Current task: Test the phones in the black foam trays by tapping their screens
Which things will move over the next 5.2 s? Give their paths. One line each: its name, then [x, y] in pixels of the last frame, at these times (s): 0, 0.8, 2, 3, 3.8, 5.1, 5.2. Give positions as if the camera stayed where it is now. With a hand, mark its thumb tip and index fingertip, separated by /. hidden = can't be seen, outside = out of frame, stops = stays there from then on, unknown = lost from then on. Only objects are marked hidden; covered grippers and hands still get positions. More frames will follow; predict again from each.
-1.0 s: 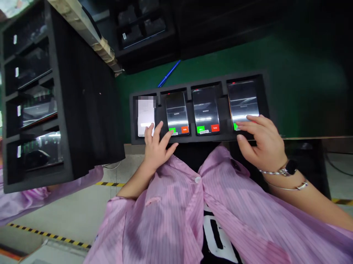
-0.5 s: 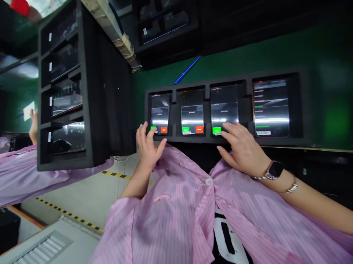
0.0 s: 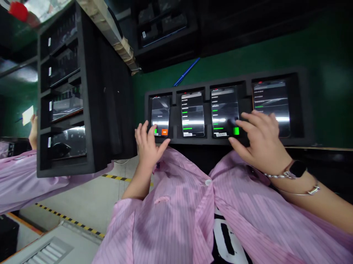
left hand: [169, 138]/[157, 125] [193, 121]/[186, 102] [192, 113]/[185, 100] [193, 129]/[184, 113] [199, 142]/[196, 130] stops
right hand: [229, 138]/[233, 121] [224, 117]/[234, 99] [224, 112]/[235, 98] [213, 141]/[223, 115] [212, 141]/[218, 127] stops

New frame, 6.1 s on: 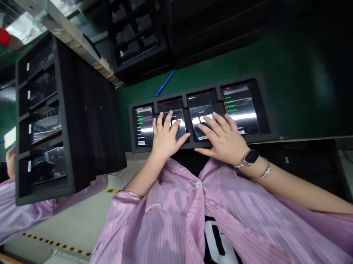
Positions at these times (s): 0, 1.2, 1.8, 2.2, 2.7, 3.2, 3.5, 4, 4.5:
left hand: [189, 134]/[181, 120] [149, 139]/[137, 128] [159, 150]/[149, 140] [160, 150]/[149, 139] [159, 150]/[149, 139] [160, 150]/[150, 139] [160, 151]/[149, 140] [155, 138]/[148, 128] [158, 138]/[150, 126]
right hand: [195, 147]/[196, 125] [228, 133]/[237, 113] [221, 144]/[230, 128] [220, 143]/[231, 128] [222, 141]/[231, 127] [222, 142]/[231, 128] [222, 142]/[232, 128] [223, 142]/[232, 128] [224, 136]/[237, 111]

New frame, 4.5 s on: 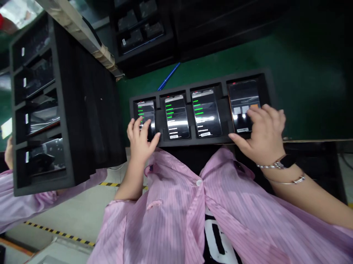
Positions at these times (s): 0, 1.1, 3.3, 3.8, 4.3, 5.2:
left hand: [159, 133]/[151, 121] [147, 134]/[137, 125] unknown
right hand: [227, 133]/[243, 108] [231, 136]/[247, 109] [217, 98]/[228, 88] [221, 97]/[230, 92] [226, 101]/[232, 101] [200, 146]/[201, 131]

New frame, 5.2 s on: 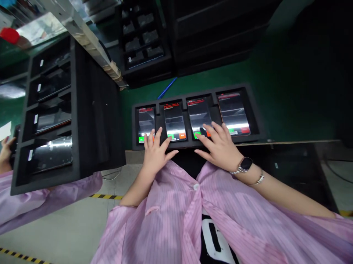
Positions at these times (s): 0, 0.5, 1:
left hand: [175, 150]/[169, 137] [150, 147]/[142, 138] [176, 140]/[170, 129]
right hand: [197, 148]/[197, 134] [222, 145]/[228, 127] [200, 148]/[199, 133]

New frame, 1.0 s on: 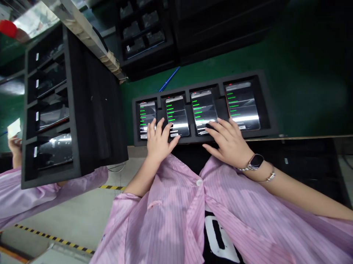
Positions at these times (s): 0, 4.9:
black smartphone: [177, 117] [160, 125]
black smartphone: [205, 112] [214, 111]
left hand: [178, 136]/[172, 124] [150, 135]/[121, 115]
right hand: [204, 144]/[204, 129] [213, 104]/[214, 100]

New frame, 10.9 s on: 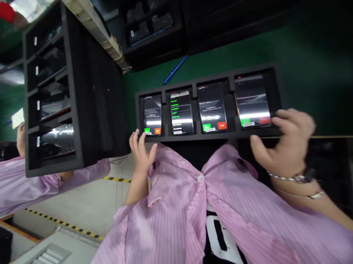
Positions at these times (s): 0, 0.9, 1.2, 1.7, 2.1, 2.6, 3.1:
left hand: [154, 143]/[143, 132] [153, 139]/[140, 127] [173, 139]/[167, 126] [182, 122]/[175, 108] [182, 123]/[172, 107] [183, 121]/[172, 104] [160, 121]/[145, 108]
right hand: [250, 134]/[269, 113] [206, 141]/[208, 124] [218, 139]/[221, 121] [213, 122]/[221, 104] [207, 127]/[213, 109] [199, 128]/[203, 113] [239, 122]/[246, 109]

